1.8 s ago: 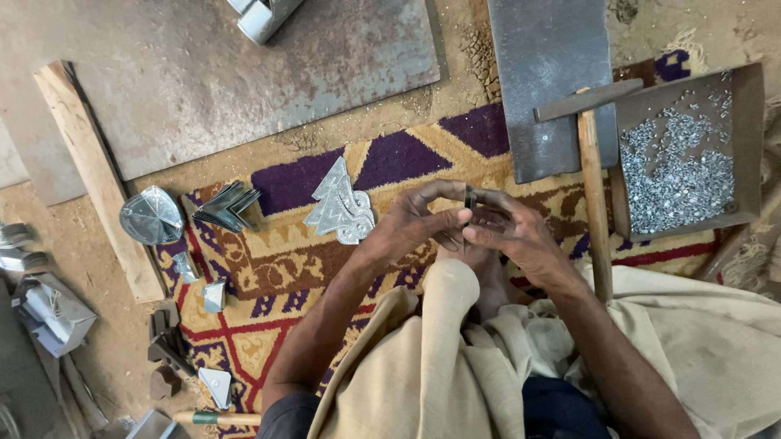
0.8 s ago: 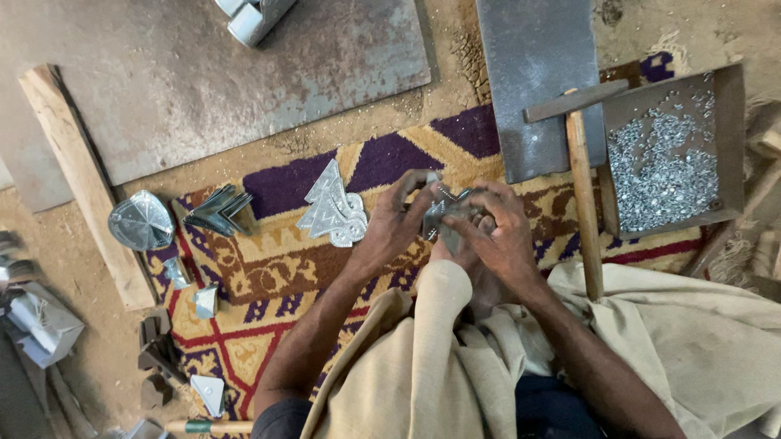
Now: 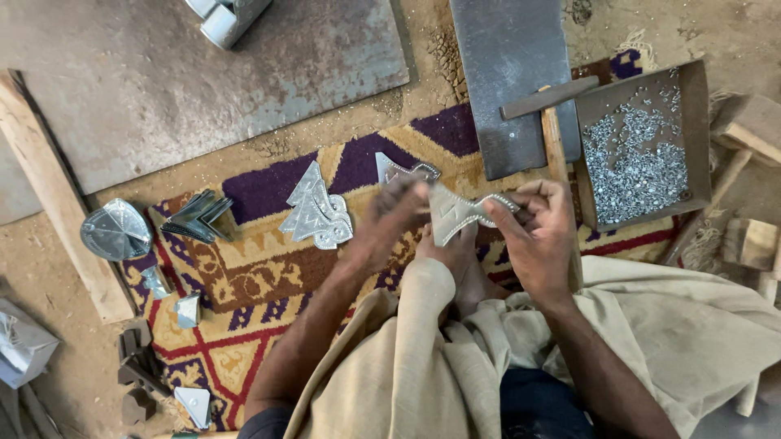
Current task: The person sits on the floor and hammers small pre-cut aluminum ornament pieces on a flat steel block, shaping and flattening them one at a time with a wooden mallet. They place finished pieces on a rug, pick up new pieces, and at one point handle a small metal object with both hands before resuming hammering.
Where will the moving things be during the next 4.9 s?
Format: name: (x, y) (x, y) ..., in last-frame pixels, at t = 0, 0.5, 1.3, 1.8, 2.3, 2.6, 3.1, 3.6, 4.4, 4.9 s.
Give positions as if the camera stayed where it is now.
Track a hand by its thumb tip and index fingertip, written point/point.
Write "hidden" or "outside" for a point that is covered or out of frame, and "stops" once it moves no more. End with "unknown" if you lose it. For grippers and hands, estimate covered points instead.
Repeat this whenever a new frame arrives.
wooden-handled metal hammer: (556, 161) (562, 161) (591, 188) (583, 182) (592, 189) (562, 177) (563, 165) (563, 165) (563, 165) (621, 178)
fish-shaped aluminum ornament: (466, 213) (467, 134) (486, 142) (483, 142) (483, 132) (471, 126) (463, 124) (460, 121) (454, 111) (489, 113)
left hand: (416, 195)/(422, 185) (447, 130)/(449, 137) (473, 136)/(468, 153) (472, 134)/(467, 152) (470, 125)/(466, 136) (453, 120)/(454, 130) (436, 122)/(445, 129) (435, 121)/(443, 132) (422, 113)/(428, 111) (462, 110)/(464, 112)
right hand: (492, 205)/(518, 187) (559, 200)/(569, 202) (598, 235)/(580, 258) (567, 223)/(581, 229) (583, 214)/(583, 222) (558, 218)/(548, 247) (613, 200)/(614, 196) (629, 197)/(639, 196) (495, 155)/(555, 99) (605, 214)/(598, 240)

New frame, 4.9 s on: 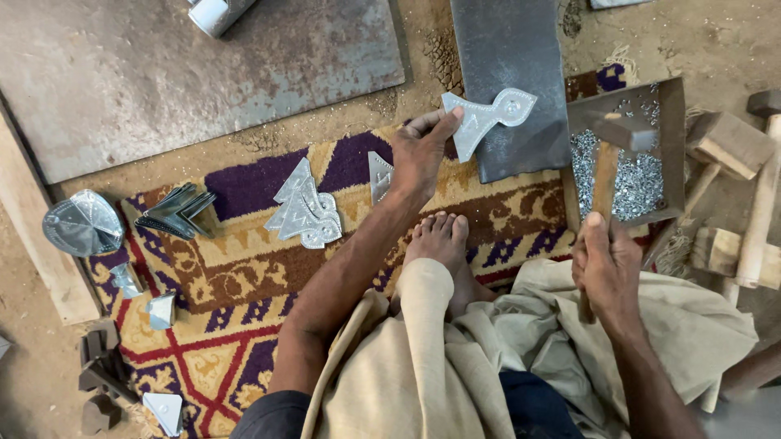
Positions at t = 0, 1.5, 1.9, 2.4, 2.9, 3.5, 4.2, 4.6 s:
wooden-handled metal hammer: (604, 185) (552, 166) (616, 198) (547, 167) (548, 174) stops
fish-shaped aluminum ornament: (483, 117) (481, 123) (488, 120) (390, 160) (306, 201) stops
fish-shaped aluminum ornament: (382, 177) (382, 177) (382, 177) (382, 177) (382, 177) (400, 172) (432, 159) (449, 145)
left hand: (457, 113)/(459, 115) (461, 116)/(460, 119) (463, 117)/(461, 122) (368, 147)/(365, 146) (381, 190)/(347, 152) (386, 168)/(382, 164) (404, 152)/(404, 149) (422, 145)/(418, 144)
right hand: (592, 219)/(584, 243) (534, 198)/(553, 211) (565, 214)/(561, 218) (550, 194)/(531, 218) (595, 207)/(604, 206) (598, 210)/(603, 210) (581, 175)/(588, 167) (505, 178)/(559, 134)

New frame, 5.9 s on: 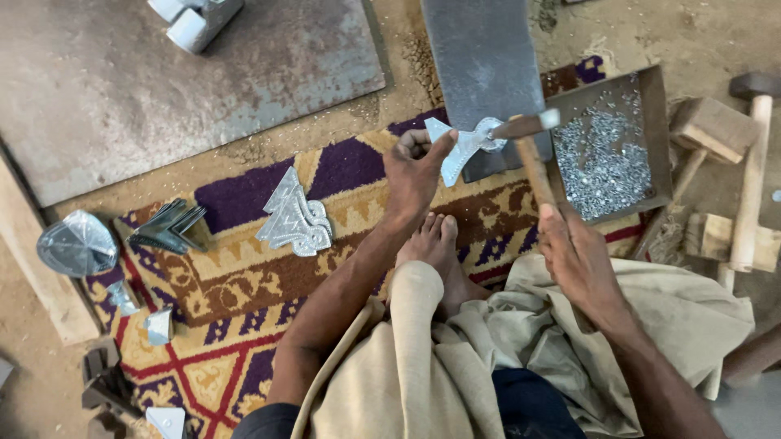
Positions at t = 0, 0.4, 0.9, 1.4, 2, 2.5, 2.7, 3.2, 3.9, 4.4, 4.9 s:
wooden-handled metal hammer: (537, 177) (573, 174) (535, 187) (535, 173) (535, 173) (535, 173) (537, 169) (557, 185) (539, 166) (518, 167) (534, 163)
fish-shaped aluminum ornament: (464, 144) (461, 141) (447, 139) (413, 124) (415, 118) (409, 112) (435, 117) (461, 118) (453, 123) (455, 121) (349, 182)
left hand: (450, 137)/(442, 144) (445, 135)/(440, 141) (427, 132)/(427, 139) (384, 122)/(387, 127) (387, 115)/(392, 123) (392, 115)/(401, 117) (416, 113)/(418, 113) (441, 112)/(439, 112) (443, 113)/(440, 113) (441, 108)/(438, 110) (338, 164)/(339, 160)
right hand: (545, 215)/(540, 230) (564, 219)/(554, 231) (533, 213)/(531, 250) (582, 184)/(589, 184) (553, 143)/(585, 113) (474, 159)/(521, 100) (525, 192)/(572, 167) (561, 221)/(550, 249) (527, 199)/(540, 204) (527, 209)/(537, 230) (537, 192)/(529, 213)

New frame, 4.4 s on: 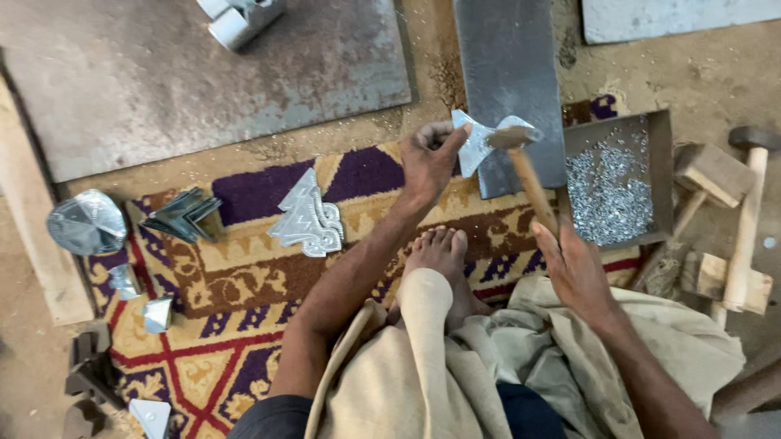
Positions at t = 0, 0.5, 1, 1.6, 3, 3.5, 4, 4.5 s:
fish-shaped aluminum ornament: (483, 138) (378, 183) (310, 210) hidden hidden hidden hidden hidden
stack of flat aluminum ornaments: (306, 217) (306, 217) (312, 219) (335, 243) (354, 243) (292, 306) (205, 358) (212, 350)
left hand: (463, 127)/(459, 128) (358, 169)/(358, 166) (324, 217)/(288, 183) (317, 217)/(340, 213) (316, 239)/(361, 235) (286, 308)/(277, 293) (213, 342)/(163, 361) (209, 222)/(173, 201)
right hand: (537, 230)/(544, 251) (547, 215)/(537, 235) (511, 233)/(519, 237) (357, 293)/(355, 203) (351, 254)/(370, 223) (357, 283)/(356, 250) (355, 278)/(360, 260) (433, 272)/(431, 250)

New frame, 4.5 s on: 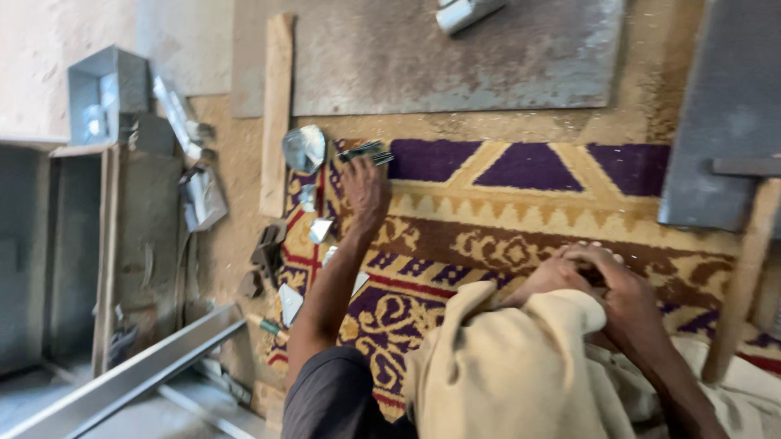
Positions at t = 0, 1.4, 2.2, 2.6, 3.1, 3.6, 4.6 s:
wooden-handled metal hammer: (754, 244) (754, 244) (754, 244) (754, 244) (754, 244) (754, 244) outside
stack of folded metal corner pieces: (364, 155) (581, 193) (581, 194) (587, 191) (579, 183) (582, 181) (588, 182)
left hand: (381, 170)/(364, 145) (572, 187)/(573, 174) (573, 194)/(573, 175) (602, 202)/(571, 161) (581, 195)/(560, 158) (580, 195)/(565, 158) (702, 141)/(701, 132)
right hand: (566, 278)/(572, 257) outside outside outside outside outside (750, 284)/(745, 301)

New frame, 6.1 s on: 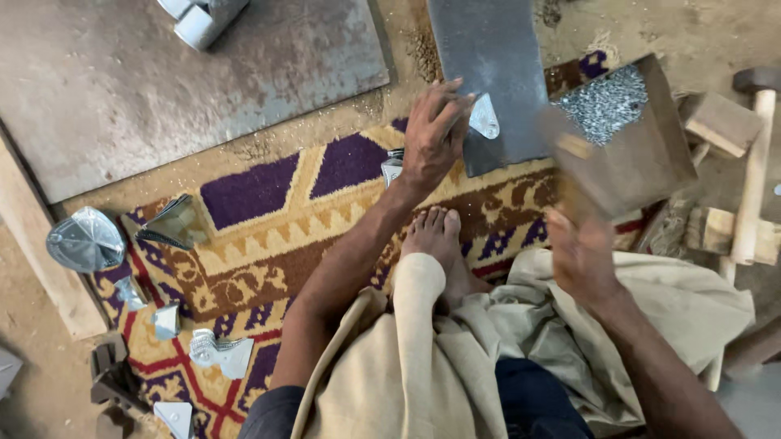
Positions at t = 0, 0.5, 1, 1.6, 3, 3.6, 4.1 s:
wooden-handled metal hammer: (576, 193) (544, 169) (546, 153) (546, 153) (531, 178) (533, 191) (563, 179)
triangular metal corner piece: (482, 116) (429, 111) (435, 132) (432, 123) (476, 120) (478, 124) (476, 115)
left hand: (469, 113)/(470, 99) (428, 102)/(429, 80) (432, 119)/(427, 110) (428, 117)/(428, 111) (467, 113)/(466, 98) (465, 122)/(467, 105) (466, 114)/(468, 96)
right hand: (547, 213)/(556, 228) (563, 155)/(540, 182) (591, 125)/(608, 128) (502, 141)/(542, 97) (541, 212)/(537, 225) (543, 215)/(541, 221) (554, 217)/(547, 229)

